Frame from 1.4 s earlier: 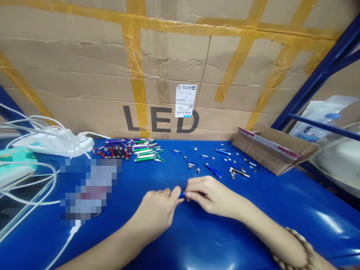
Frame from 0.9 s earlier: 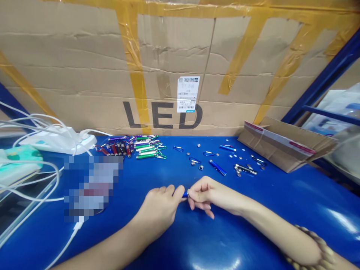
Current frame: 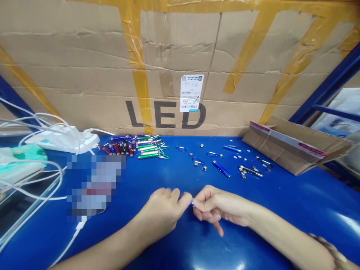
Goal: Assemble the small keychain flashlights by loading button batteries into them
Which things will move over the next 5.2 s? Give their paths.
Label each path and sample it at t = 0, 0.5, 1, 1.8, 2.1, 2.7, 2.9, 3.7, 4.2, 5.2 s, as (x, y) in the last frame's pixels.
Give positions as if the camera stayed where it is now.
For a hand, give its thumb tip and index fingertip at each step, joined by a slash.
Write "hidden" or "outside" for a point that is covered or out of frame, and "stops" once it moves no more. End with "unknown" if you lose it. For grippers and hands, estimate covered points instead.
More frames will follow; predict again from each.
blue keychain flashlight: (188, 202) (188, 193) (180, 189) (182, 192) (180, 189) (170, 182) (169, 183) (170, 186) (169, 188) (178, 188)
blue carabiner clip: (198, 160) (198, 160) (198, 160) (197, 165) (201, 163) (191, 173) (189, 177) (192, 182) (193, 185) (189, 190)
left hand: (174, 200)/(183, 201) (189, 194)/(191, 188) (185, 187)/(186, 183) (190, 190)/(191, 191) (186, 186)/(188, 191) (180, 178)/(177, 184) (185, 180)/(177, 187) (190, 183)/(178, 190) (189, 184)/(176, 192) (184, 189)/(181, 199)
right hand: (190, 206)/(202, 218) (190, 191)/(198, 197) (201, 166)/(199, 171) (202, 165)/(200, 166) (204, 165)/(203, 167) (196, 178)/(193, 178) (194, 184)/(191, 183) (195, 175)/(192, 186) (188, 197)/(188, 184) (193, 195)/(184, 187)

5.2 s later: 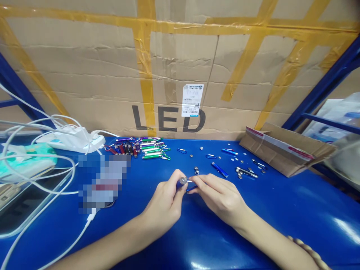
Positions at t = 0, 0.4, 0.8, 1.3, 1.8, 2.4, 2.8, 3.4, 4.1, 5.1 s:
blue keychain flashlight: (181, 183) (177, 180) (171, 171) (173, 176) (176, 180) (177, 180) (186, 183) (181, 179) (164, 158) (173, 150)
blue carabiner clip: (191, 184) (190, 186) (192, 181) (192, 185) (190, 187) (187, 179) (192, 175) (189, 176) (170, 160) (179, 153)
left hand: (186, 184)/(183, 192) (189, 179)/(181, 186) (184, 167)/(178, 177) (186, 175)/(176, 180) (185, 177)/(179, 185) (188, 180)/(180, 186) (185, 187)/(186, 184) (182, 181)/(182, 183) (172, 158)/(171, 163) (208, 168)/(205, 164)
right hand: (194, 188)/(186, 182) (192, 187)/(186, 186) (192, 178)/(193, 196) (186, 188)/(192, 198) (186, 192)/(187, 199) (191, 183)/(191, 192) (194, 178)/(188, 182) (191, 179)/(192, 192) (205, 163)/(198, 161) (222, 173)/(220, 171)

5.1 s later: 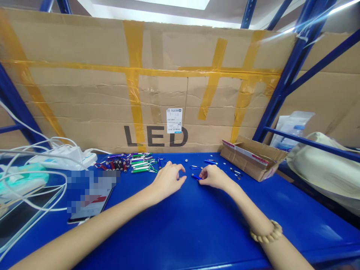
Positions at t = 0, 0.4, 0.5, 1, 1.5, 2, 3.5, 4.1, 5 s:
blue flashlight barrel: (197, 177) (176, 187) (167, 193) (168, 190) (166, 194) (166, 194) (170, 195) (169, 192) (164, 192)
silver button battery: hidden hidden hidden hidden hidden hidden (201, 171) (180, 177) (171, 187)
left hand: (186, 176)/(185, 174) (174, 184)/(175, 186) (172, 186)/(172, 195) (175, 190)/(172, 190) (175, 198)/(169, 194) (174, 196)/(171, 194) (175, 187)/(179, 188) (175, 191)/(176, 192) (171, 190)/(174, 195)
right hand: (201, 182)/(200, 180) (173, 190)/(172, 188) (169, 193)/(168, 192) (187, 179)/(186, 169) (181, 183)/(178, 177) (202, 171)/(204, 166) (202, 173)/(200, 171) (180, 178)/(180, 176) (170, 191)/(171, 192)

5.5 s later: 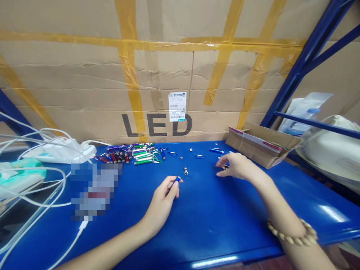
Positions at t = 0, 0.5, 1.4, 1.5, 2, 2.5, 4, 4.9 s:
blue flashlight barrel: (174, 183) (175, 185) (175, 185) (174, 186) (175, 186) (178, 188) (179, 188) (171, 183)
silver button battery: (222, 171) (221, 171) (185, 175) (182, 178) (182, 181) (186, 183) (183, 181) (184, 182)
left hand: (179, 181)/(182, 183) (180, 182)/(183, 184) (180, 183)/(183, 184) (180, 183)/(183, 183) (181, 184)/(185, 181) (184, 188)/(187, 187) (183, 189)/(188, 183) (177, 183)/(183, 180)
right hand: (216, 175)/(216, 169) (220, 175)/(221, 171) (187, 176)/(188, 171) (184, 180)/(184, 174) (183, 180)/(182, 174) (188, 181)/(185, 175) (186, 184)/(184, 185) (185, 183)/(183, 174)

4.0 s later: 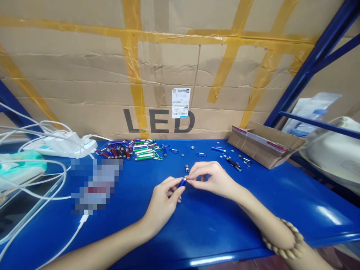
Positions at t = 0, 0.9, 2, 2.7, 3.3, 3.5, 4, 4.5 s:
blue flashlight barrel: (181, 185) (172, 180) (171, 175) (173, 177) (163, 172) (164, 170) (170, 178) (168, 170)
silver button battery: (186, 178) (187, 179) (181, 171) (184, 172) (182, 176) (182, 177) (179, 176) (172, 170)
left hand: (185, 186)/(190, 181) (179, 180)/(185, 178) (179, 177)/(178, 173) (179, 177)/(179, 176) (162, 172)/(168, 176) (164, 170)/(169, 170) (180, 182)/(182, 177) (173, 172)/(174, 168)
right hand: (189, 181)/(186, 182) (188, 180)/(185, 172) (181, 174)/(178, 171) (185, 174)/(182, 170) (184, 177)/(181, 175) (184, 178)/(181, 176) (182, 178)/(178, 174) (181, 181)/(176, 173)

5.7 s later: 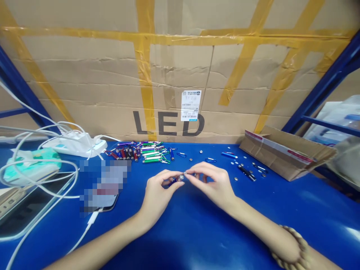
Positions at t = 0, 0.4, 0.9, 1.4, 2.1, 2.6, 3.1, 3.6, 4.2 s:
blue flashlight barrel: (174, 179) (172, 181) (168, 171) (170, 173) (170, 174) (172, 180) (172, 184) (176, 182) (178, 179)
silver button battery: (174, 183) (174, 183) (174, 183) (173, 190) (180, 176) (179, 178) (179, 183) (182, 182) hidden
left hand: (183, 181)/(184, 175) (180, 180)/(184, 176) (175, 172)/(175, 168) (178, 175)/(178, 170) (179, 175)/(178, 171) (183, 182)/(180, 180) (181, 182)/(181, 186) (184, 183)/(181, 185) (183, 176)/(182, 172)
right hand: (189, 175)/(186, 175) (186, 183)/(181, 181) (178, 191)/(171, 183) (174, 194)/(171, 189) (180, 178)/(178, 178) (180, 177)/(178, 178) (179, 184)/(180, 182) (182, 181)/(181, 181) (215, 154)/(211, 153)

